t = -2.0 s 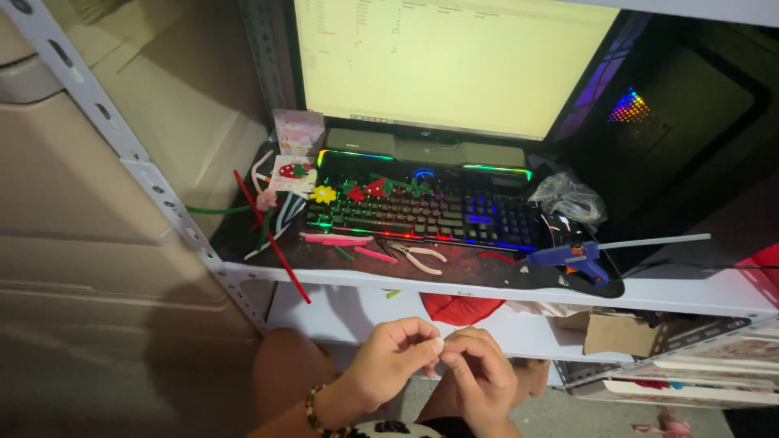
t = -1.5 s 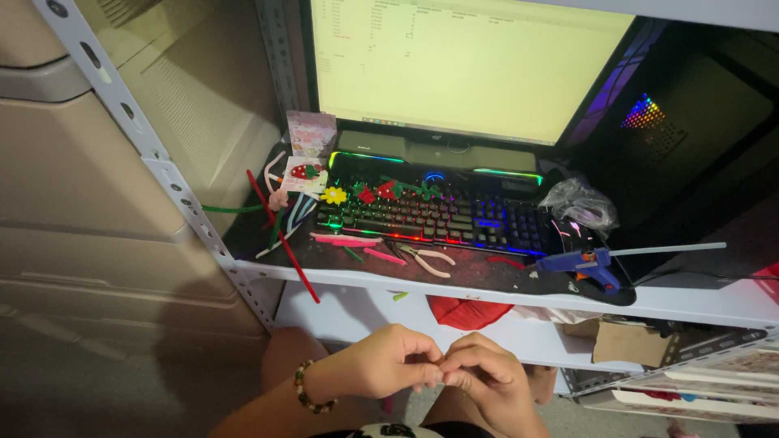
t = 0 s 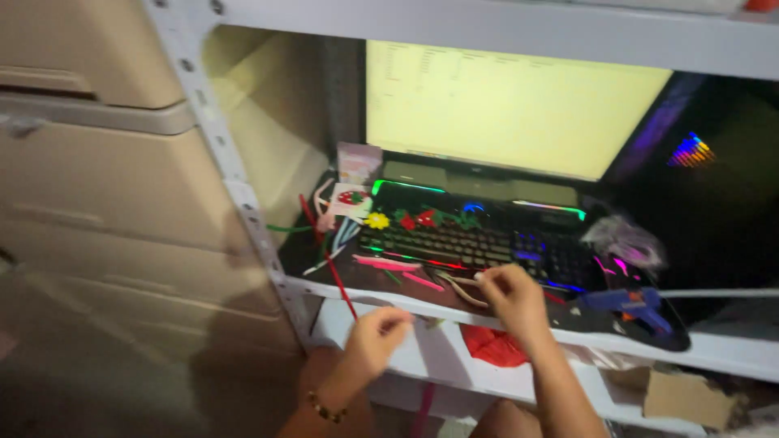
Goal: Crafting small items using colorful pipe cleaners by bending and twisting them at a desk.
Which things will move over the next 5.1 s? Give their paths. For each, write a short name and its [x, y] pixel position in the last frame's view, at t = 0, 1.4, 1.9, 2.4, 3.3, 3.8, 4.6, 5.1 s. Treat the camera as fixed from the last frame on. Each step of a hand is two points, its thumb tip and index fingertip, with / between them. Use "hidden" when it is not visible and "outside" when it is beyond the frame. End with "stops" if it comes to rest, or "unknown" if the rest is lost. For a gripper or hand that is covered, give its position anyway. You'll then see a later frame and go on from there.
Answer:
small white pipe cleaner coil: [480, 277] [481, 253] stops
white pipe cleaner: [319, 265] hidden hidden [347, 301] [440, 348] [458, 348] [452, 365] [454, 367]
long red pipe cleaner: [327, 257] [320, 239] [342, 228] [346, 244] [353, 242] stops
left hand: [403, 330]/[409, 320] [315, 227]/[321, 206] [327, 240]/[336, 227] [312, 293]/[319, 274] [429, 362]/[432, 358] [444, 374]/[454, 355] [440, 379]/[448, 369] [442, 379]/[445, 372]
right hand: [483, 282]/[486, 280] [487, 298]/[490, 296] [359, 294]/[354, 279] [384, 288]/[380, 279] [452, 361]/[447, 341] [462, 349]/[466, 340] [461, 371]/[453, 360] [462, 372]/[454, 362]

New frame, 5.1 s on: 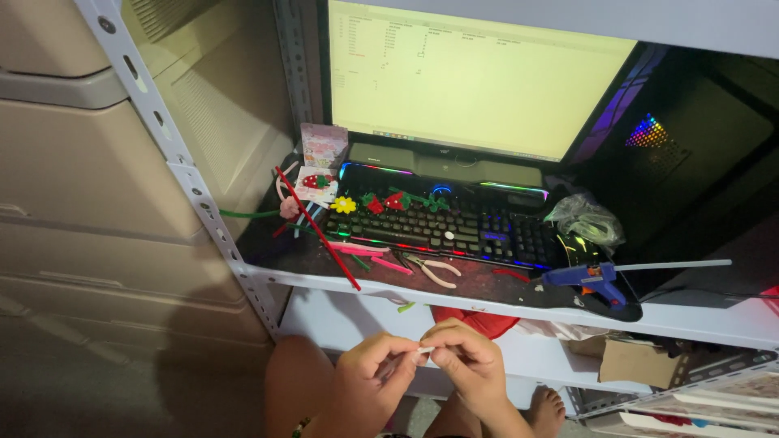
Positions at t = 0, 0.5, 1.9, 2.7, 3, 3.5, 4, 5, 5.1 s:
white pipe cleaner: [425, 350] [426, 353] [430, 350] [449, 387] [439, 374] [426, 351] [428, 360] [435, 361] [439, 363]
left hand: [413, 363]/[416, 356] [419, 371]/[421, 361] [422, 370]/[424, 357] [416, 358]/[423, 354] [417, 350]/[418, 351] [420, 346]/[420, 344] [418, 347]/[419, 344] [424, 355]/[427, 348] [426, 357]/[429, 349]

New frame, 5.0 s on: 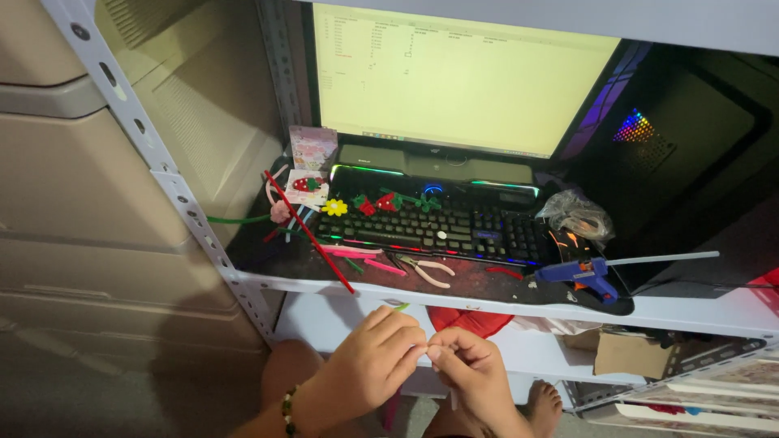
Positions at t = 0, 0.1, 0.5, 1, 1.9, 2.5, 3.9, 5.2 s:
white pipe cleaner: [433, 359] [437, 361] [440, 356] [445, 365] [434, 351] [425, 364] [445, 350] [441, 344]
left hand: [421, 353]/[424, 346] [424, 355]/[427, 347] [429, 349]/[431, 340] [429, 354]/[439, 353] [423, 358]/[429, 347] [418, 371]/[426, 336] [432, 361]/[442, 346] [435, 338]/[439, 336]
right hand: [434, 354]/[431, 348] [437, 353]/[434, 349] [441, 346]/[432, 343] [443, 357]/[433, 352] [437, 361]/[442, 352] [433, 379]/[429, 365] [452, 363]/[451, 352] [445, 349]/[447, 337]

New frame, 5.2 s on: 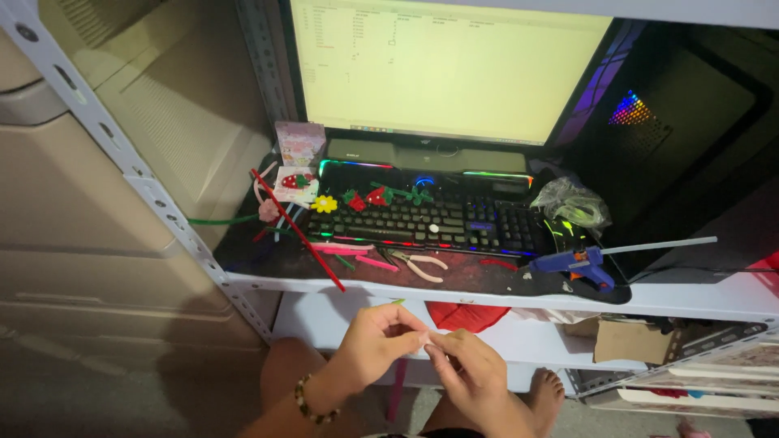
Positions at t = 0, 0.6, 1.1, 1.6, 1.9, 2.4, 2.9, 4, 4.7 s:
white pipe cleaner: [425, 346] [450, 246] [446, 237] [444, 238] [442, 239] [423, 270] [398, 310] [377, 286] [385, 285]
pale pink-handled cutting pliers: [415, 263] [415, 263] [415, 263] [415, 263] [415, 263] [415, 263] [415, 263] [417, 279] [440, 285]
left hand: [420, 339]/[423, 336] [423, 237]/[421, 231] [432, 239]/[428, 237] [428, 239]/[429, 240] [436, 230]/[437, 229] [427, 265]/[429, 267] [390, 314]/[391, 311] [354, 315]/[363, 304] [361, 312]/[369, 304]
right hand: [428, 350]/[430, 338] [451, 254]/[454, 251] [449, 248]/[451, 245] [446, 247]/[446, 243] [446, 247]/[446, 245] [437, 275]/[437, 268] [404, 323]/[402, 312] [410, 297]/[422, 277] [444, 300]/[437, 308]

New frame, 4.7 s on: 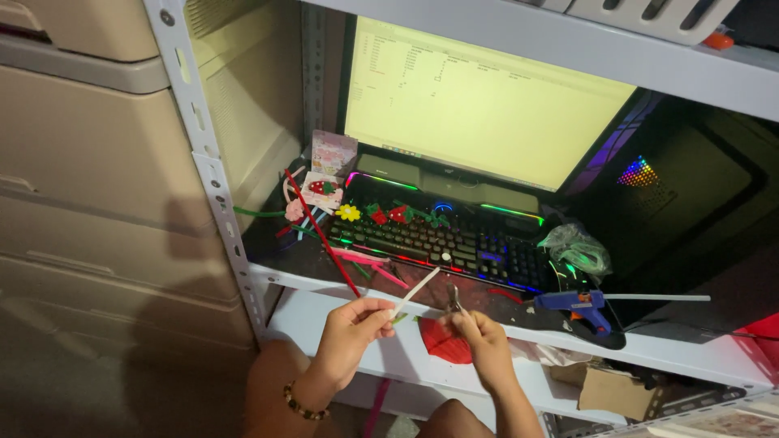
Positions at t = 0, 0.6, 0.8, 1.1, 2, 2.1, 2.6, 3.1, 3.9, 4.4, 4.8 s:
white pipe cleaner: [411, 293] [445, 320] [444, 324] [447, 324] [454, 333] [455, 331] [437, 330] [394, 322] [386, 325] [374, 334] [397, 321]
pale pink-handled cutting pliers: [456, 304] [439, 352] [440, 360] [439, 355] [446, 358] [447, 358] [429, 349] [397, 340] [389, 355] [384, 355] [398, 353]
left hand: [386, 315]/[394, 309] [412, 335]/[420, 326] [414, 337]/[420, 328] [416, 339]/[422, 329] [423, 343]/[431, 335] [423, 343]/[430, 334] [405, 336]/[415, 328] [367, 332]/[371, 322] [362, 341]/[366, 330] [355, 344]/[358, 336] [369, 342]/[373, 329]
right hand: [459, 318]/[450, 325] [441, 372]/[419, 348] [427, 385]/[438, 387] [421, 372]/[432, 373] [425, 366]/[432, 357] [425, 365]/[433, 356] [417, 358]/[422, 353] [389, 351]/[393, 340] [385, 359]/[380, 359] [377, 358]/[377, 347] [394, 355]/[392, 347]

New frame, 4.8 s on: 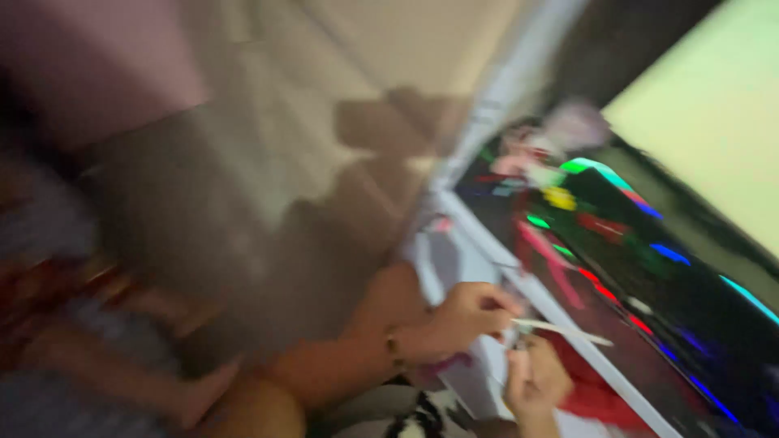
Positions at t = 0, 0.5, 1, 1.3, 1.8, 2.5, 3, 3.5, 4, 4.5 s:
white pipe cleaner: [545, 327] [576, 337] [584, 349] [585, 344] [569, 347] [593, 302] [597, 337] [598, 392] [596, 404] [591, 390]
pale pink-handled cutting pliers: [522, 353] [554, 351] [562, 364] [558, 354] [564, 356] [629, 333] [641, 358] [662, 370] stops
left hand: [504, 323]/[514, 315] [534, 327]/[545, 324] [543, 337]/[554, 336] [542, 336]/[554, 332] [549, 331]/[557, 329] [594, 300]/[600, 292] [587, 337]/[597, 332] [588, 390]/[590, 386] [584, 402]/[588, 400] [579, 382]/[594, 385]
right hand: [513, 350]/[515, 341] [538, 365]/[535, 364] [545, 371]/[542, 346] [544, 371]/[537, 349] [554, 373]/[539, 351] [617, 339]/[616, 325] [640, 381]/[650, 375] [589, 400]/[594, 392] [591, 413]/[599, 410] [588, 398]/[585, 390]

